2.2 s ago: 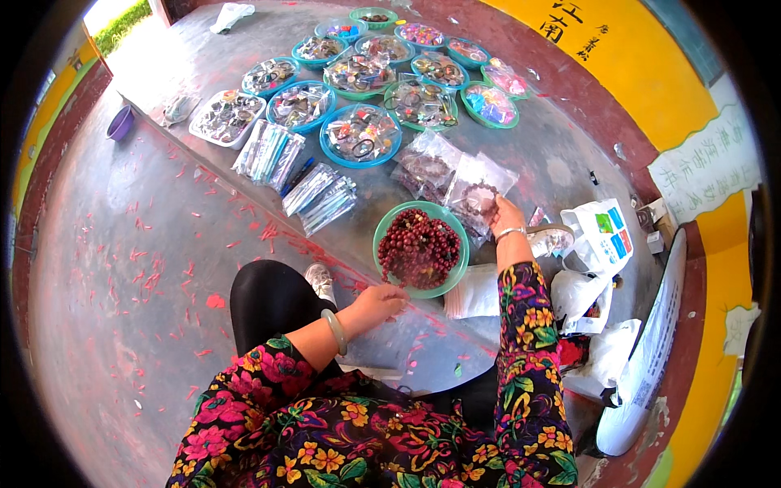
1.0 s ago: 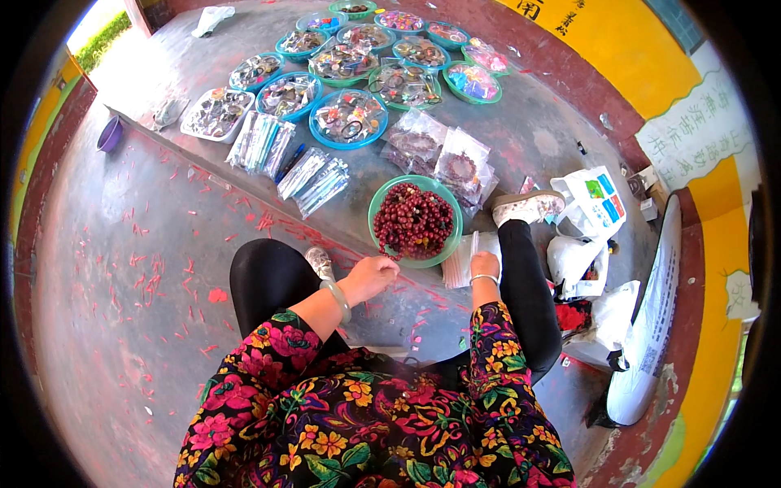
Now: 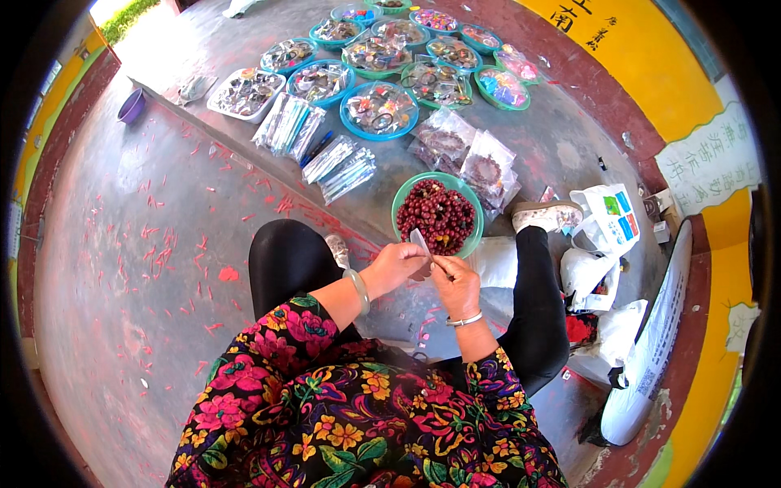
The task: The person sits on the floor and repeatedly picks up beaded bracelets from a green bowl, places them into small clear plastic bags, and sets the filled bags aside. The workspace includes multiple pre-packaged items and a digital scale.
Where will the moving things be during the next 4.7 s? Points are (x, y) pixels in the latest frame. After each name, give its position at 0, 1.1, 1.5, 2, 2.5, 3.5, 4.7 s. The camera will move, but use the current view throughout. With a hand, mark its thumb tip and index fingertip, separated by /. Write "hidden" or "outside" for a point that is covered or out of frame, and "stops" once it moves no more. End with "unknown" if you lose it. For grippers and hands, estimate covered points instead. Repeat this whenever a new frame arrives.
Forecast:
small clear plastic zip bag: (420, 251) (423, 270) (426, 272) (427, 264) (430, 270) (430, 277) (438, 276)
dark red beaded bracelet: hidden hidden hidden hidden (454, 220) (440, 277) hidden
left hand: (426, 257)/(429, 262) (415, 278)/(418, 269) (407, 273)/(414, 267) (413, 267)/(416, 262) (411, 273)/(417, 263) (412, 272)/(413, 272) (423, 273)/(426, 271)
right hand: (436, 266)/(438, 258) (431, 276)/(433, 275) (443, 278)/(442, 270) (442, 263)/(441, 260) (452, 224)/(462, 213) (456, 281)/(453, 268) (460, 276)/(453, 261)

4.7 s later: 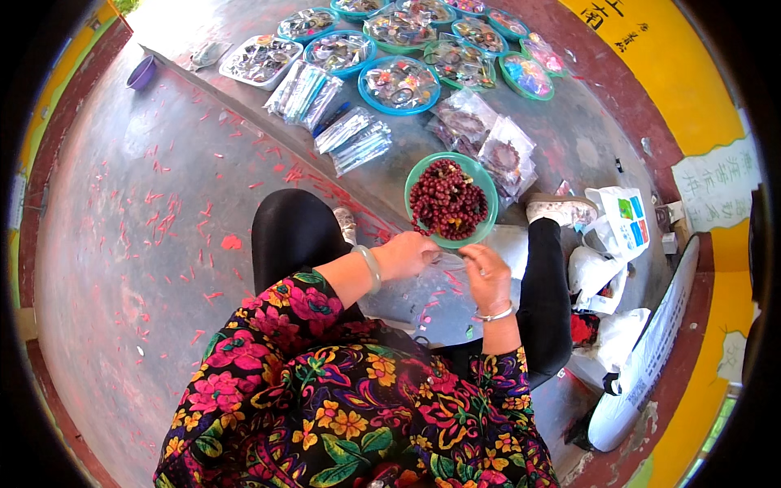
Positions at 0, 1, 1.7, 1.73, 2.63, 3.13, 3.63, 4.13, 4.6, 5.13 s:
small clear plastic zip bag: (449, 260) (458, 231) (447, 241) (448, 241) (482, 130) (473, 116) stops
dark red beaded bracelet: hidden (453, 258) (445, 259) (446, 258) (482, 142) (467, 120) stops
small clear plastic zip bag: hidden hidden hidden hidden hidden hidden hidden hidden (510, 235) (455, 249)
left hand: (434, 255)/(437, 253) (436, 255)/(441, 249) (437, 245)/(438, 246) (437, 246)/(438, 247) (433, 240)/(439, 238) (438, 250)/(444, 251) (423, 243)/(425, 246) (421, 246)/(423, 249) (420, 246)/(421, 248) (444, 261)/(443, 260)
right hand: (472, 263)/(466, 247) (469, 256)/(466, 246) (465, 257)/(461, 247) (467, 255)/(463, 246) (500, 132)/(498, 127) (511, 186)/(506, 185) (491, 251)/(497, 249) (487, 264)/(486, 265) (500, 247)/(498, 249) (452, 273)/(452, 279)

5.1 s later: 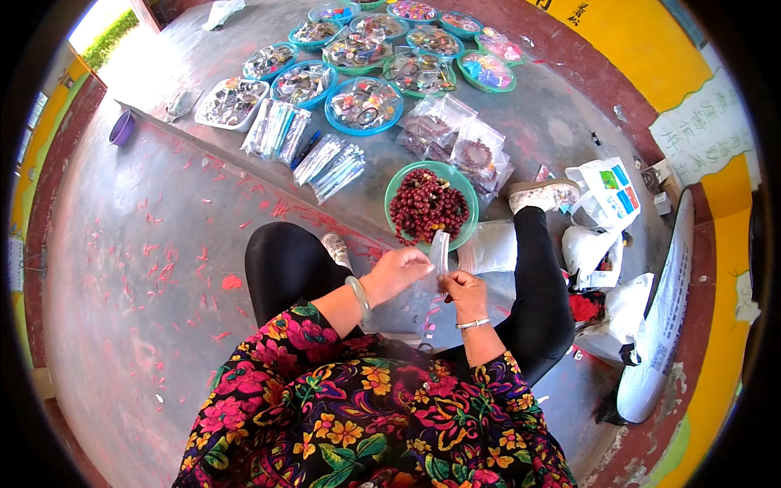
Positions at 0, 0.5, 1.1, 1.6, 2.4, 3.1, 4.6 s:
small clear plastic zip bag: (439, 254) (428, 249) (435, 252) (427, 251) (427, 282) (432, 271) (429, 278)
left hand: (428, 267)/(429, 266) (429, 273)/(432, 277) (428, 270)/(433, 274) (427, 278)/(427, 277) (411, 279)/(423, 271) (407, 266)/(414, 257) (409, 272)/(406, 272)
right hand: (440, 277)/(441, 283) (431, 283)/(441, 284) (429, 280)/(437, 285) (439, 275)/(439, 276) (440, 288)/(444, 283) (447, 281)/(452, 272) (466, 216)/(470, 210)

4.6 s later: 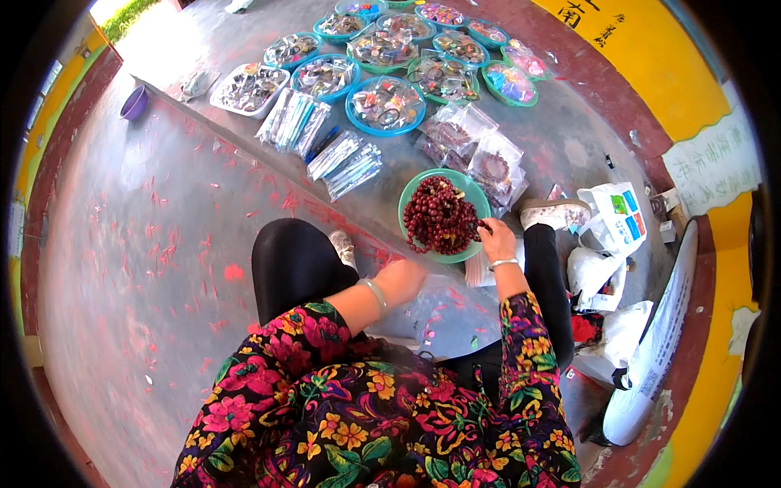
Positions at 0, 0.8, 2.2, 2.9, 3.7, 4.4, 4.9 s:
small clear plastic zip bag: (437, 287) (439, 284) (450, 283) (437, 282) (477, 252) (447, 246) (495, 194)
dark red beaded bracelet: (471, 228) (451, 288) (451, 287) (437, 286) (467, 273) (446, 256) (492, 198)
left hand: (417, 280)/(414, 279) (425, 277)/(424, 277) (435, 277)/(439, 277) (434, 266)/(437, 274) (441, 278)/(457, 261) (429, 260)/(433, 255) (428, 262)/(434, 262)
right hand: (479, 229)/(483, 223) (465, 295)/(461, 282) (460, 299)/(464, 266) (450, 301)/(449, 273) (521, 249)/(508, 239) (463, 273)/(461, 264) (505, 203)/(503, 199)

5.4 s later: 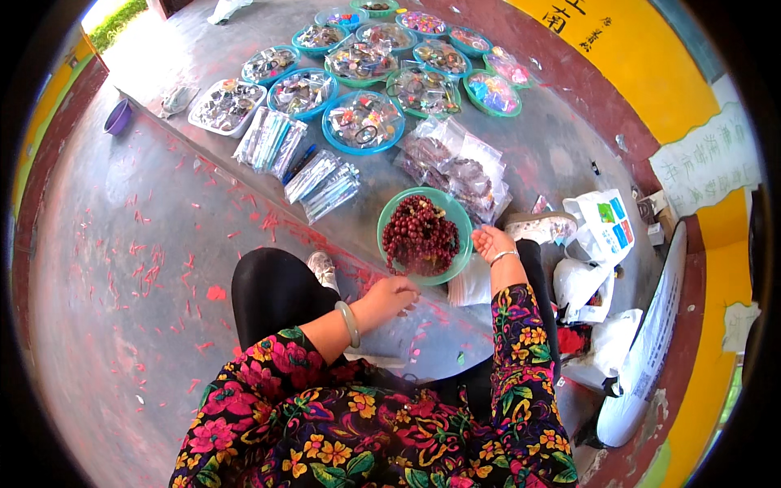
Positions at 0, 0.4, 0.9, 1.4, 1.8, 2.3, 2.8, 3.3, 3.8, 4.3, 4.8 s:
small clear plastic zip bag: hidden hidden hidden (482, 252) (427, 309) (422, 307) (414, 289) (414, 296) (416, 306) (418, 303) (414, 295)
left hand: (414, 294)/(419, 294) (408, 291)/(410, 291) (403, 293)/(404, 293) (407, 292)/(407, 284) (419, 310)/(427, 292) (415, 291)/(414, 294) (427, 306)/(419, 306) (411, 298)/(405, 296) (404, 302)/(404, 297) (400, 309)/(408, 303) (398, 295)/(401, 289)
right hand: (485, 225)/(479, 227) (472, 278)/(477, 276) (470, 285)/(469, 287) (473, 271)/(475, 272) (418, 322)/(419, 322) (439, 307)/(435, 305) (427, 306)/(425, 304) (426, 308)/(426, 310) (415, 313)/(413, 317) (435, 281)/(443, 272) (443, 262)/(445, 255)

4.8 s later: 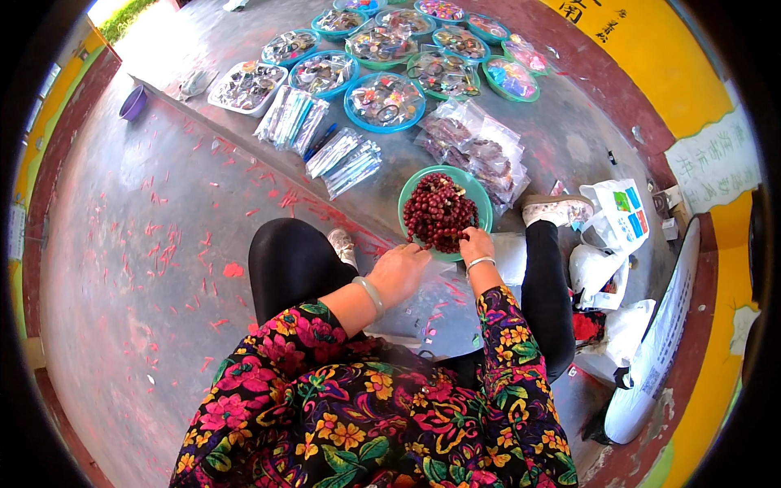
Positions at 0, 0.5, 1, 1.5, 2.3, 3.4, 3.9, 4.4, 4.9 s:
small clear plastic zip bag: (434, 268) (431, 267) (435, 271) (435, 276) (443, 288) (485, 184) (490, 155) stops
dark red beaded bracelet: (461, 234) (479, 247) (449, 274) hidden hidden (477, 199) (485, 160) stops
left hand: (419, 268)/(422, 262) (416, 266)/(416, 264) (421, 270)/(425, 264) (426, 275)/(430, 273) (437, 275)/(442, 282) (423, 252)/(428, 250) (430, 260)/(437, 261) (418, 258)/(422, 259) (418, 261)/(422, 262)
right hand: (463, 241)/(465, 234) (484, 251)/(483, 238) (461, 283)/(455, 269) (442, 290)/(440, 278) (451, 302)/(442, 280) (496, 203)/(494, 203) (507, 181)/(502, 183) (487, 262)/(493, 258) (488, 271)/(487, 272)

